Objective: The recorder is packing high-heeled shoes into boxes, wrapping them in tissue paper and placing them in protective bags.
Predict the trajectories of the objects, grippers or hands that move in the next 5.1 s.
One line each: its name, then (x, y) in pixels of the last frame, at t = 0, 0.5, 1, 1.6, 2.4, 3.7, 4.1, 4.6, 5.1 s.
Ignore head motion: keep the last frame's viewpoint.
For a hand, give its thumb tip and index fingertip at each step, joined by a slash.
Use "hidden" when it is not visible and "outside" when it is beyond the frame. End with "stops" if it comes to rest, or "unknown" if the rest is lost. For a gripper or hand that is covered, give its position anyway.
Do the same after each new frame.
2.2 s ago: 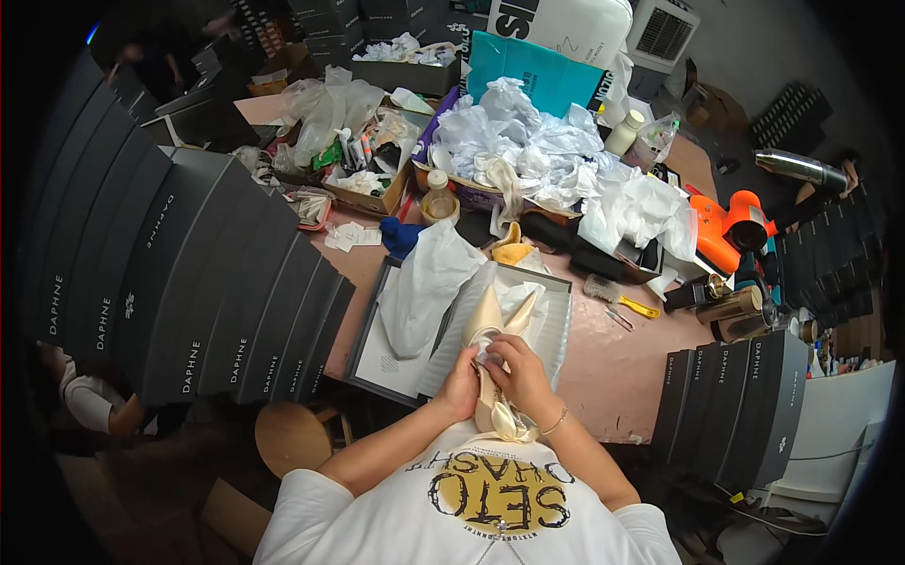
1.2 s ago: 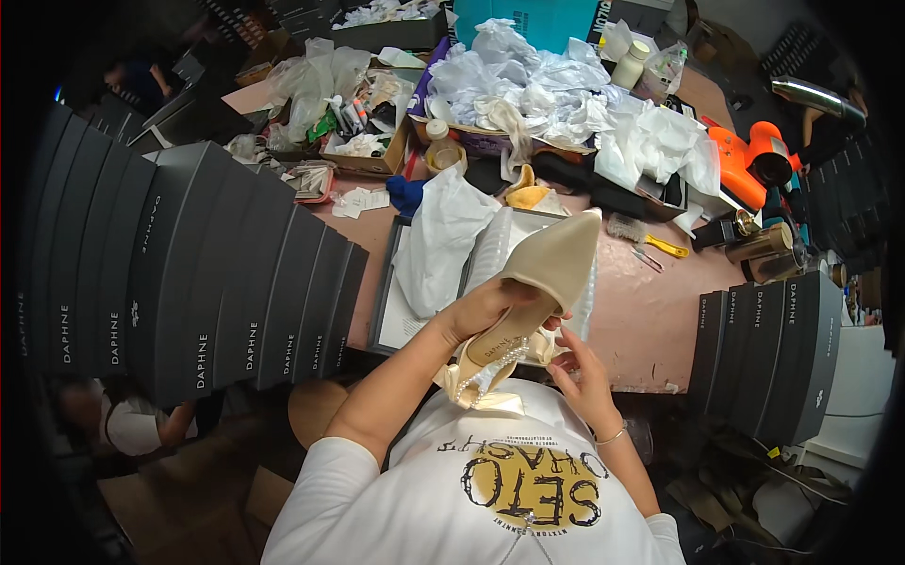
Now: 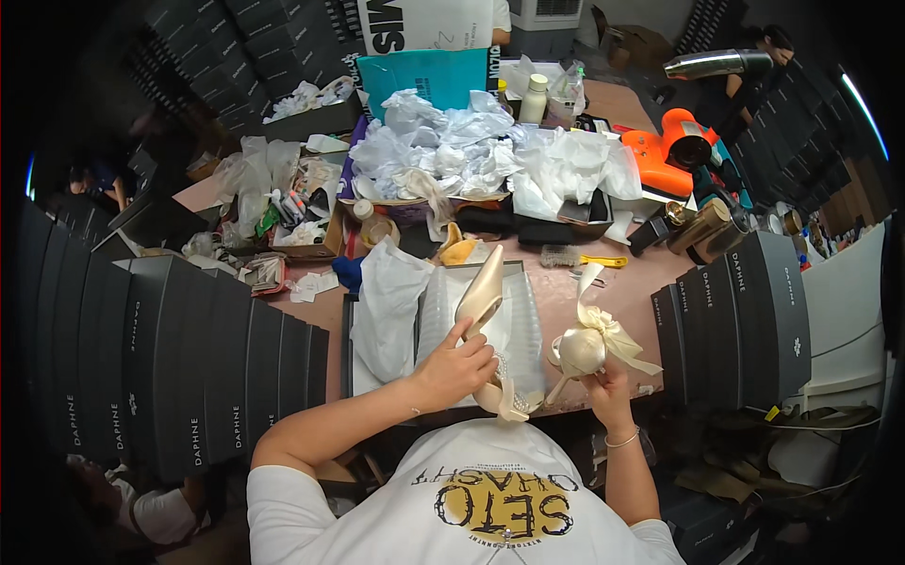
cream high-heeled shoe with bow: (584, 350) (569, 329) (536, 330) (538, 336) (514, 343) (579, 313) (591, 333) stops
cream high-heeled shoe with bow: (485, 322) (465, 347) (482, 334) (457, 337) (463, 350) (484, 337) (462, 341) (430, 343) (465, 344)
left hand: (477, 372)/(491, 361) (460, 373)/(477, 357) (474, 358)/(483, 348) (456, 356)/(465, 348) (453, 337)/(472, 338) (476, 369)/(484, 357) (465, 374)/(484, 355) (404, 329)/(436, 320) (467, 344)/(470, 326)
right hand: (576, 374)/(580, 349) (566, 359)/(557, 351) (546, 357)/(533, 349) (555, 346)/(540, 343) (529, 331)/(510, 332) (568, 346)/(570, 325) (559, 369)/(567, 322) (495, 400)/(500, 347) (477, 329)/(479, 275)

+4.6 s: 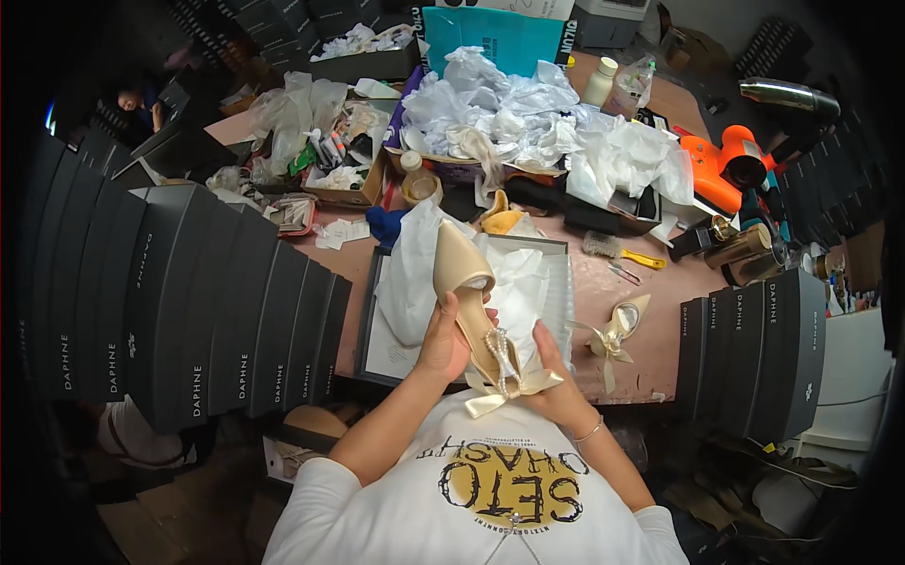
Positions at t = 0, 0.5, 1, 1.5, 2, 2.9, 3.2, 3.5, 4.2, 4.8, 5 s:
cream high-heeled shoe with bow: (474, 314) (506, 323) (477, 314) (651, 347) (653, 387) (565, 416) (587, 362) (589, 358) hidden hidden hidden
white translucent shoe bag: (518, 290) (518, 290) (518, 290) (566, 300) (595, 289) (580, 420) (621, 371) (619, 360) (556, 315) (515, 311) (530, 304)
white ribbed foam sheet: (554, 297) (554, 297) (554, 297) (554, 297) (554, 297) (554, 297) (554, 297) (554, 297) (554, 297) (467, 291) (505, 312)
left hand: (443, 293)/(474, 287) (505, 319)/(509, 300) (477, 318)/(465, 295) (530, 280)/(529, 285) (527, 298)/(516, 296) (530, 442)/(561, 426) (569, 440)/(603, 414) (565, 432)/(587, 385) (551, 369)/(547, 341) (484, 381)/(483, 367) (487, 381)/(492, 363)
right hand: (520, 381)/(537, 328) (519, 305)/(533, 250) (489, 391)/(502, 324) (676, 397)/(637, 365) (681, 451)/(637, 411) (592, 398)/(571, 376) (565, 383)/(570, 346) (553, 365)/(565, 321) (569, 342)/(570, 314) (483, 351)/(490, 340) (491, 359)/(496, 336)

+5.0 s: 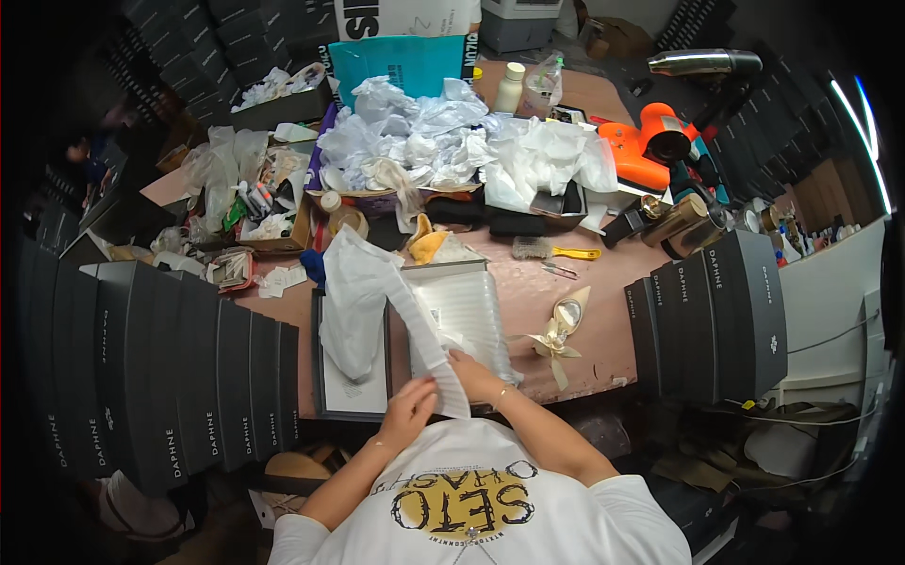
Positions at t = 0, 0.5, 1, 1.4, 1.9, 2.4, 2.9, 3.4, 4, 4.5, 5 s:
cream high-heeled shoe with bow: (563, 322) (563, 320) (470, 366) (436, 345) (480, 351) hidden hidden hidden hidden hidden hidden
white translucent shoe bag: (353, 299) (353, 299) (354, 319) (360, 325) (464, 333) (476, 332) (441, 337) (448, 323) (436, 319) hidden hidden
white ribbed foam sheet: (427, 339) (435, 329) (435, 329) (435, 329) (435, 329) (435, 329) (435, 329) (486, 356) (495, 323) (436, 333) (446, 341)
dark gray Daphne shoebox lid: (353, 356) (353, 356) (353, 356) (353, 356) (353, 356) (353, 356) (353, 356) (353, 356) (353, 356) (351, 353) (370, 347)
left hand: (435, 404)/(437, 385) (400, 273)/(391, 258) (337, 271)/(337, 266) (337, 332)/(332, 320) (506, 424)/(522, 415) (441, 368)/(450, 352) (419, 313)/(378, 283) (479, 341)/(450, 312) (471, 333)/(448, 312) (388, 391)/(379, 380) (353, 418)/(372, 409)
right hand: (440, 380)/(440, 358) (534, 343)/(547, 331) (563, 369)/(490, 360) (504, 325)/(457, 336) (498, 349)/(473, 331) (456, 384)/(445, 361) (452, 392)/(474, 344) (494, 369)/(489, 374) (515, 395)/(516, 374) (422, 369)/(426, 332) (459, 366)/(471, 333)

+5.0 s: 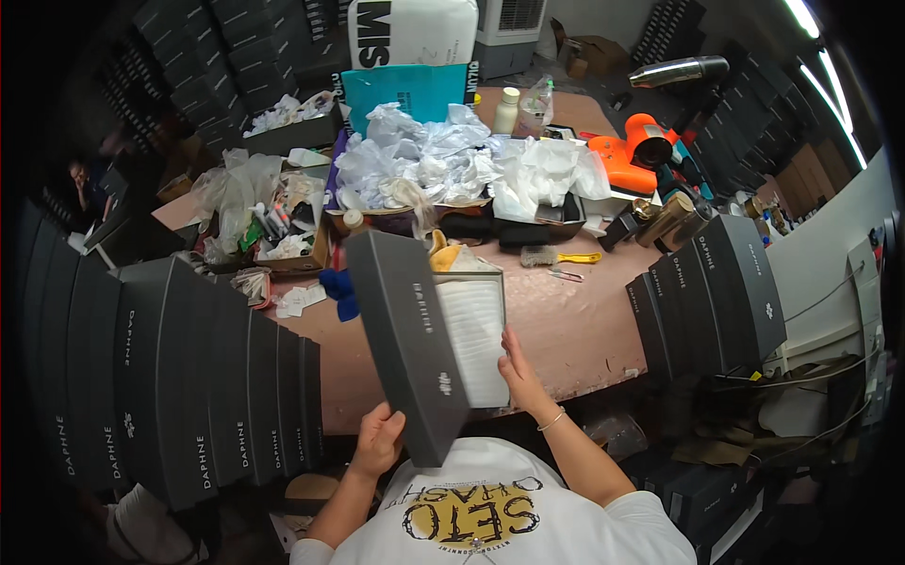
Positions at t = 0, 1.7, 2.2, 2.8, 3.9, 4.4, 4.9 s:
dark gray shoebox base: hidden (224, 383) (224, 383) (224, 383) hidden (242, 394) (359, 361)
dark gray Daphne shoebox lid: (141, 367) (141, 367) (141, 367) (141, 367) (141, 367) (162, 373) (357, 322)
left hand: (396, 412)/(414, 403) (110, 452)/(107, 450) (139, 485)/(137, 479) (78, 459)/(82, 438) (82, 438)/(96, 418) (94, 414)/(86, 409) (93, 487)/(85, 477)
right hand: (490, 360)/(497, 331) (568, 315)/(555, 268) (224, 411)/(231, 362) (132, 406)/(107, 364) (126, 368)/(101, 322) (166, 312)/(214, 250) (379, 251)/(382, 210)

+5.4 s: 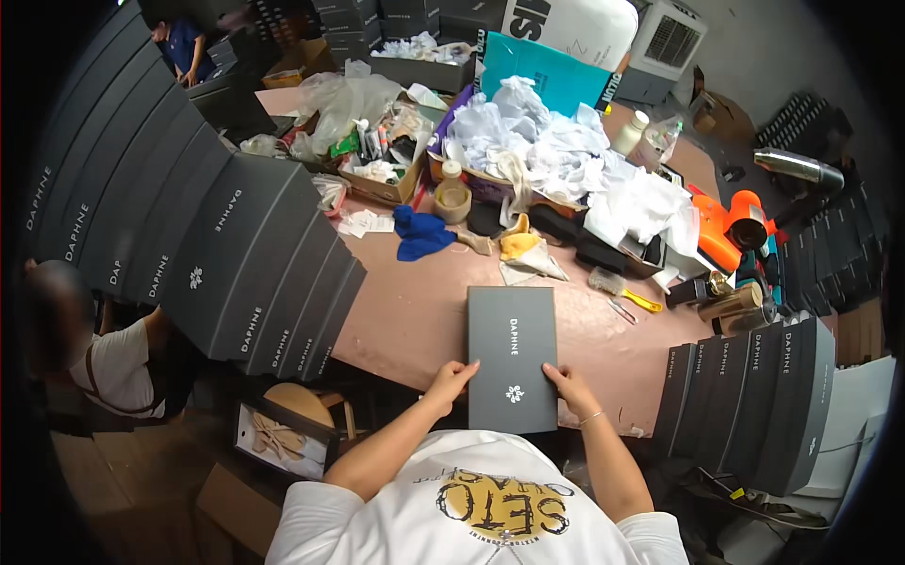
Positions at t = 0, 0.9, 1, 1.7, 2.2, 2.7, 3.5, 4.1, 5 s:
dark gray shoebox base: (512, 367) (529, 345) (529, 345) (529, 345) (529, 345) (529, 345) (529, 345) (529, 345) (512, 343)
dark gray Daphne shoebox lid: (512, 359) (446, 324) (423, 316) (394, 312) stops
white ribbed foam sheet: hidden (533, 325) (533, 325) (489, 332) (463, 340) (459, 349) (459, 349) (559, 353) (612, 361)
shoe in a white bag: hidden hidden hidden (535, 349) (535, 349) (535, 349) (631, 357) stops
small white paper tag: hidden hidden hidden (532, 324) (516, 340) (478, 365) (490, 351) (499, 341) (493, 302)
left hand: (479, 369)/(470, 372) (445, 340)/(426, 284) (413, 332)/(402, 281) (561, 410)/(567, 381) (524, 361)/(509, 339) (474, 351)/(481, 336) (517, 390)/(543, 374) (491, 348)/(486, 325) (460, 331)/(461, 320)
right hand: (546, 368)/(545, 375) (442, 404)/(456, 368) (476, 403)/(487, 363) (450, 408)/(443, 389) (553, 333)/(540, 307) (521, 380)/(524, 346) (627, 380)/(633, 372) (584, 370)/(583, 360) (539, 364)/(577, 345)

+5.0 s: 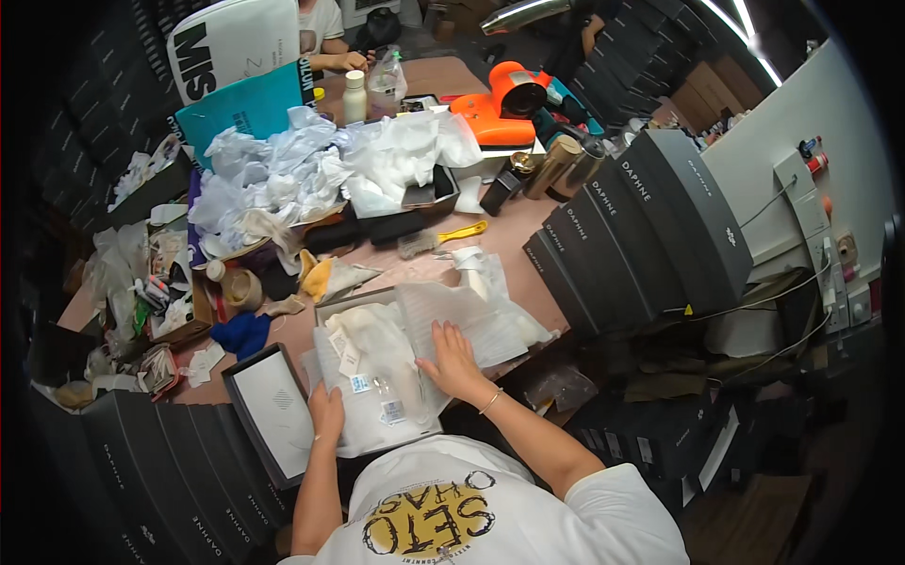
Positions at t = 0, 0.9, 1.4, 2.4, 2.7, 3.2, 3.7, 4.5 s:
dark gray shoebox base: (378, 370) (356, 365) stops
white ribbed foam sheet: (467, 322) (359, 332) stops
white translucent shoe bag: (379, 360) (367, 361) (362, 380) (339, 382) (264, 392) (250, 420) stops
cream high-heeled shoe with bow: (382, 350) (361, 353) (347, 364) (331, 381) (356, 374) (360, 446) (357, 428) (354, 429)
white shoe toe insert: hidden hidden hidden hidden hidden (383, 419) (343, 419) (353, 351)
left hand: (335, 390)/(330, 379) (374, 399)/(368, 381) (356, 375)/(363, 350) (284, 376)/(298, 356) (151, 393)/(171, 380) (365, 390)/(389, 395) (314, 422)/(339, 405) (303, 430)/(337, 410)
right hand: (414, 365)/(433, 323) (367, 339)/(348, 313) (368, 339)/(350, 330) (395, 383)/(378, 376) (388, 366)/(381, 346) (386, 407)/(368, 380) (350, 427)/(334, 397) (355, 401)/(353, 385)

